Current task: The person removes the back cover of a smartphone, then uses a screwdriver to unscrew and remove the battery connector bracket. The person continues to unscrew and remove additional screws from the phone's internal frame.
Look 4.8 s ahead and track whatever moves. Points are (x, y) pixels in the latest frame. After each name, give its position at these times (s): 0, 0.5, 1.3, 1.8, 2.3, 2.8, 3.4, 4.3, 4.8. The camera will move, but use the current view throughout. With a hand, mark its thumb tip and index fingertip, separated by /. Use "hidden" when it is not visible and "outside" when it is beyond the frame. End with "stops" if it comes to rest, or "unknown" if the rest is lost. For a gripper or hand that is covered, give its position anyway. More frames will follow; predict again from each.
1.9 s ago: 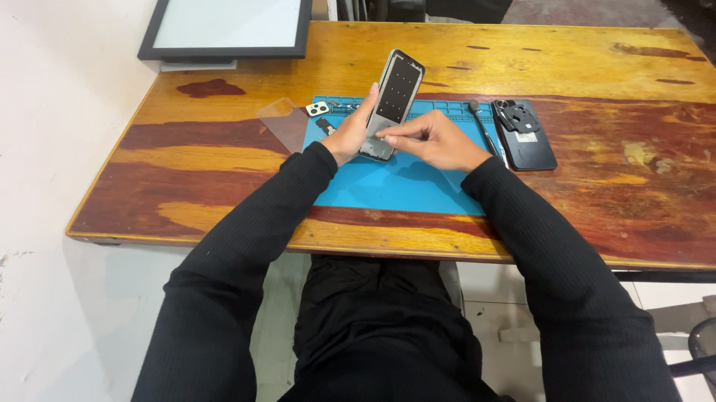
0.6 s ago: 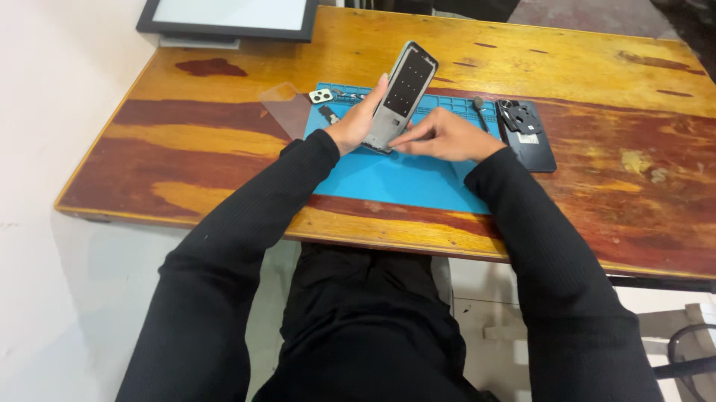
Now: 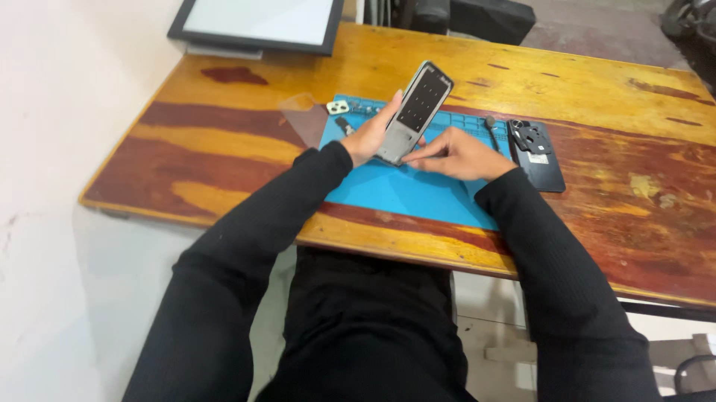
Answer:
thin metal hand tool: (431, 157) (419, 156) (413, 158) (431, 158) (429, 157) (418, 156) (479, 100) stops
right hand: (412, 169)/(401, 160) (403, 164)/(391, 155) (398, 165)/(388, 154) (422, 172)/(410, 162) (417, 168)/(405, 158) (404, 167)/(393, 156) (465, 97)/(464, 86) stops

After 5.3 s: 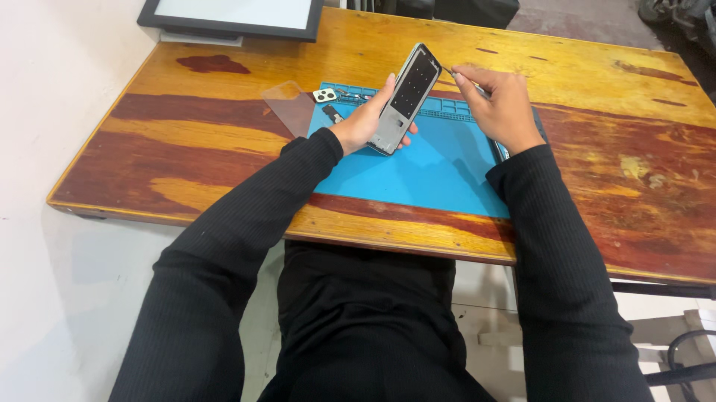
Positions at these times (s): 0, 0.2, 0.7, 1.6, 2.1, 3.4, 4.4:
thin metal hand tool: (472, 85) (470, 87) (463, 86) (445, 101) (440, 116) (456, 92) (456, 92)
left hand: (389, 78)/(416, 107) (397, 83)/(415, 111) (408, 90)/(416, 116) (402, 89)/(412, 112) (401, 89)/(410, 109) (405, 87)/(412, 116) (407, 89)/(413, 114)
right hand: (459, 78)/(457, 69) (457, 82)/(456, 71) (450, 83)/(447, 64) (436, 99)/(430, 90) (435, 115)/(422, 102) (447, 86)/(442, 74) (446, 86)/(442, 74)

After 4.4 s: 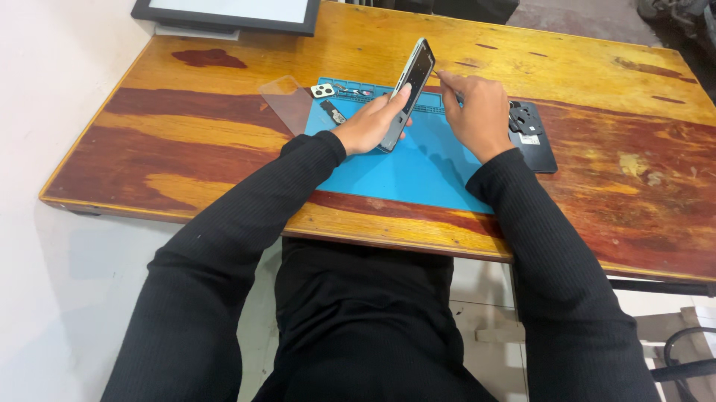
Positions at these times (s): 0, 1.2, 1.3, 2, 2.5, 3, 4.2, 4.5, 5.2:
thin metal hand tool: (454, 92) (454, 91) (451, 93) (456, 91) (457, 91) (456, 91) (430, 124) (429, 126) (423, 141)
right hand: (444, 85)/(440, 73) (443, 85)/(438, 74) (441, 88)/(436, 75) (447, 83)/(443, 70) (446, 83)/(443, 71) (445, 85)/(440, 71) (421, 128)/(410, 119) (424, 132)/(409, 121) (406, 153)/(407, 149)

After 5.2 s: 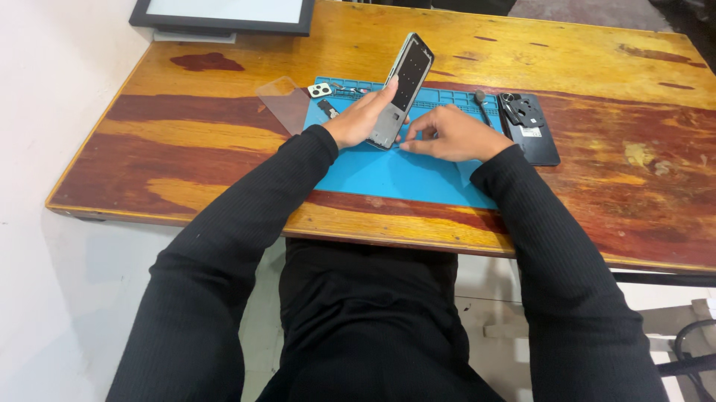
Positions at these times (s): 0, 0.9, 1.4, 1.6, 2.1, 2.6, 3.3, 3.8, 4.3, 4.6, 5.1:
right hand: (406, 150)/(407, 146) (402, 152)/(404, 146) (404, 153)/(405, 149) (405, 151)/(405, 145) (407, 149)/(407, 143) (404, 152)/(406, 146) (407, 149)/(408, 144) (415, 141)/(421, 136) (411, 146)/(412, 140) stops

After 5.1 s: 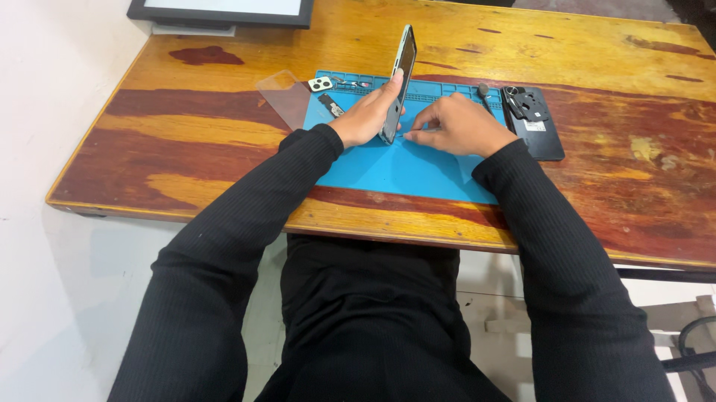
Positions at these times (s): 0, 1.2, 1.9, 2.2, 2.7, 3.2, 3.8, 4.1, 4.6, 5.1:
disassembled smartphone frame: (398, 86) (414, 90) (393, 89) (395, 86) (409, 92) stops
thin metal hand tool: (426, 128) (464, 76) (422, 126) (421, 123) (434, 118) (457, 94) (442, 113) (453, 102) (475, 74) (473, 74)
left hand: (396, 74)/(404, 106) (410, 92)/(408, 115) (391, 80)/(398, 107) (392, 80)/(399, 105) (402, 91)/(407, 91) (403, 93)/(413, 103) (403, 93)/(416, 97) (403, 91)/(415, 94) stops
right hand: (411, 139)/(416, 134) (448, 68)/(457, 72) (410, 128)/(420, 125) (410, 127)/(421, 125) (418, 126)/(429, 118) (440, 94)/(447, 90) (428, 116)/(435, 113) (437, 105)/(446, 100) (459, 66)/(469, 65) (455, 65)/(468, 66)

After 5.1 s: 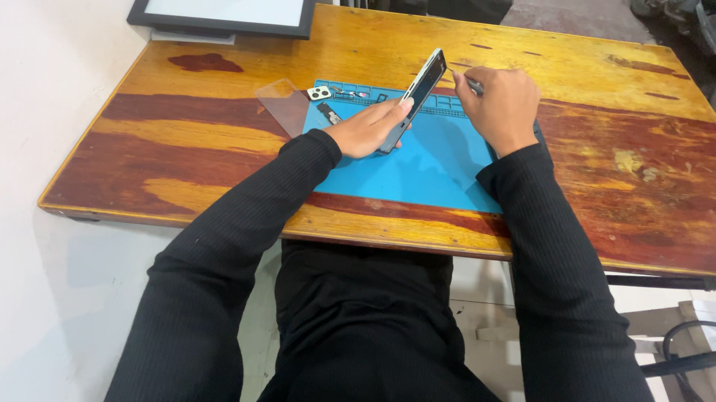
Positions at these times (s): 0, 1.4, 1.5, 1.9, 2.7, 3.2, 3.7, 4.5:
thin metal hand tool: (473, 84) (473, 82) (474, 83) (473, 83) (474, 83) (474, 82) (472, 82) (421, 120)
left hand: (408, 102)/(417, 99) (406, 99)/(410, 125) (406, 99)/(412, 119) (407, 99)/(411, 122) (408, 102)/(417, 104) (409, 102)/(418, 113) (405, 99)/(413, 121) (384, 84)/(409, 104)
right hand: (456, 75)/(468, 76) (456, 67)/(459, 68) (455, 67)/(457, 66) (454, 67)/(458, 68) (455, 66)/(458, 68) (455, 64)/(457, 70) (452, 64)/(455, 70) (402, 117)/(406, 114)

